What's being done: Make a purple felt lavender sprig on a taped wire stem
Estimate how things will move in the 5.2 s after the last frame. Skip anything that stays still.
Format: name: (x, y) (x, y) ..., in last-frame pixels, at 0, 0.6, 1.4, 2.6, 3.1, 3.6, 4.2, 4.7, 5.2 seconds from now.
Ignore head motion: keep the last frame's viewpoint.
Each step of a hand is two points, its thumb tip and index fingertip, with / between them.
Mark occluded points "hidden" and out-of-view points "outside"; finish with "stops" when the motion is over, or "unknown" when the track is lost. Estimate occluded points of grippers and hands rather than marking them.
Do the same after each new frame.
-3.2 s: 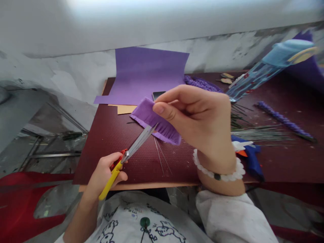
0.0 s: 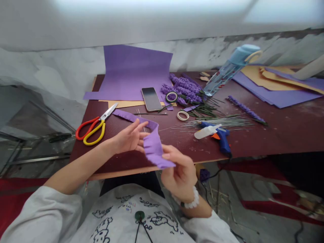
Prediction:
fringed purple felt strip: (152, 134) (128, 110) (121, 119) (122, 125) (123, 118) stops
thin silver stem wires: (141, 118) (141, 118) (141, 118) (141, 118) (141, 118) (141, 118) (147, 135) (150, 134) (149, 134)
left hand: (140, 117)/(153, 124) (136, 95)/(129, 84) (126, 102)/(125, 94) (133, 112)/(133, 107) (138, 126)/(137, 117) (138, 126)/(138, 117) (137, 124)/(138, 122) (138, 127)/(139, 120) (137, 127)/(138, 117)
right hand: (163, 163)/(163, 158) (134, 162)/(130, 163) (226, 155)/(231, 147) (210, 134)/(212, 126) (163, 113)/(166, 113) (185, 108)/(186, 106) (143, 124)/(148, 124) (150, 129)/(151, 132) (151, 129)/(151, 131)

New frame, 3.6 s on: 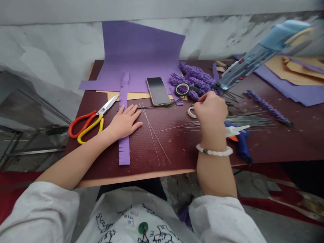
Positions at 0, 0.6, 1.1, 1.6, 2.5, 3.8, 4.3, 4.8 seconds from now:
thin silver stem wires: (153, 137) (155, 137) (159, 137) (158, 137) (159, 138) (152, 138) (148, 141) (144, 143)
left hand: (141, 124)/(141, 112) (141, 121)/(141, 119) (141, 125)/(142, 116) (140, 124)/(141, 113) (140, 124)/(140, 108) (140, 112)/(139, 107) (145, 116)/(143, 118) (145, 117)/(143, 118)
right hand: (199, 103)/(198, 101) (148, 121)/(152, 121) (155, 127)/(156, 130) (156, 127)/(156, 129) (155, 126)/(155, 128) (146, 127)/(147, 126) (138, 127)/(142, 130) (137, 128)/(142, 129)

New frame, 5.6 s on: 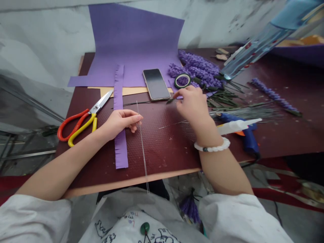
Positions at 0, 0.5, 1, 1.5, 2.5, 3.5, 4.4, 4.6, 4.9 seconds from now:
thin silver stem wires: (142, 146) (143, 147) (143, 147) (142, 146) (138, 150) (136, 154) stops
dark green floral tape roll: (182, 81) (182, 81) (178, 95) (178, 99) stops
length of dark green tape: (170, 101) (171, 100) (149, 113) (156, 116) (148, 106) (148, 107) stops
left hand: (143, 118)/(141, 120) (143, 119)/(141, 122) (145, 120)/(142, 122) (145, 118)/(142, 121) (145, 123)/(144, 125) (145, 127)/(144, 129) stops
right hand: (179, 101)/(172, 98) (169, 101)/(167, 103) (147, 116)/(144, 119) (145, 117)/(144, 117) (147, 110)/(149, 103) stops

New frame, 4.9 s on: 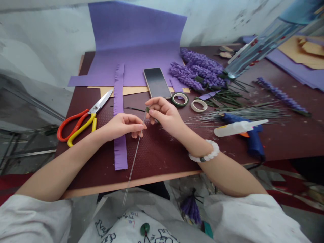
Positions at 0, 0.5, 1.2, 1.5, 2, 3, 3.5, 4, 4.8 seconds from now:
thin silver stem wires: (135, 156) (135, 158) (139, 160) (142, 160) (137, 161) (146, 158) (142, 161) (138, 161) (141, 160)
length of dark green tape: (147, 109) (145, 115) (141, 115) (141, 116) (143, 117) (146, 119) (149, 124) stops
right hand: (148, 112)/(148, 106) (142, 113)/(144, 113) (139, 117)/(138, 115) (139, 117)/(142, 118) (141, 118)/(141, 116) (142, 118)/(142, 116) (144, 120)/(142, 120) (144, 118)/(142, 118) (143, 118)/(145, 120)

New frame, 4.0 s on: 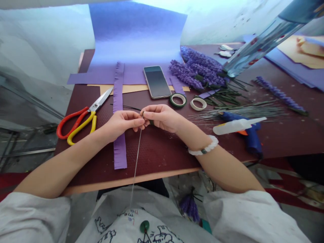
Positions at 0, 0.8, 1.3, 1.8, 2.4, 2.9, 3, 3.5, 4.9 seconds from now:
thin silver stem wires: (137, 158) (140, 157) (141, 157) (140, 157) (140, 157) (145, 156) (145, 156) (147, 156) (149, 156)

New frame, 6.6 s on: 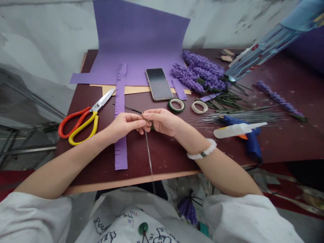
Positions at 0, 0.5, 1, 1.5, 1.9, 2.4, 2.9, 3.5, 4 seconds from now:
thin silver stem wires: (150, 157) (155, 153) (169, 156) (170, 156) (168, 157) (168, 156) (167, 156) (172, 156) (174, 155)
length of dark green tape: (152, 126) (153, 128) (154, 129) (154, 130) (153, 130) (153, 129) (156, 132) (156, 132) (154, 130)
left hand: (149, 123)/(149, 127) (146, 119)/(141, 118) (145, 118)/(142, 120) (146, 119)/(142, 123) (146, 120)/(142, 123) (147, 117)/(142, 124) (147, 125)/(139, 130) (145, 126)/(140, 130) (142, 125)/(139, 127)
right hand: (142, 116)/(145, 121) (140, 124)/(144, 126) (143, 127)/(146, 128) (142, 128)/(145, 129) (142, 127)/(145, 129) (141, 125)/(145, 127) (140, 129)/(145, 131) (142, 129)/(148, 132) (142, 128)/(150, 131)

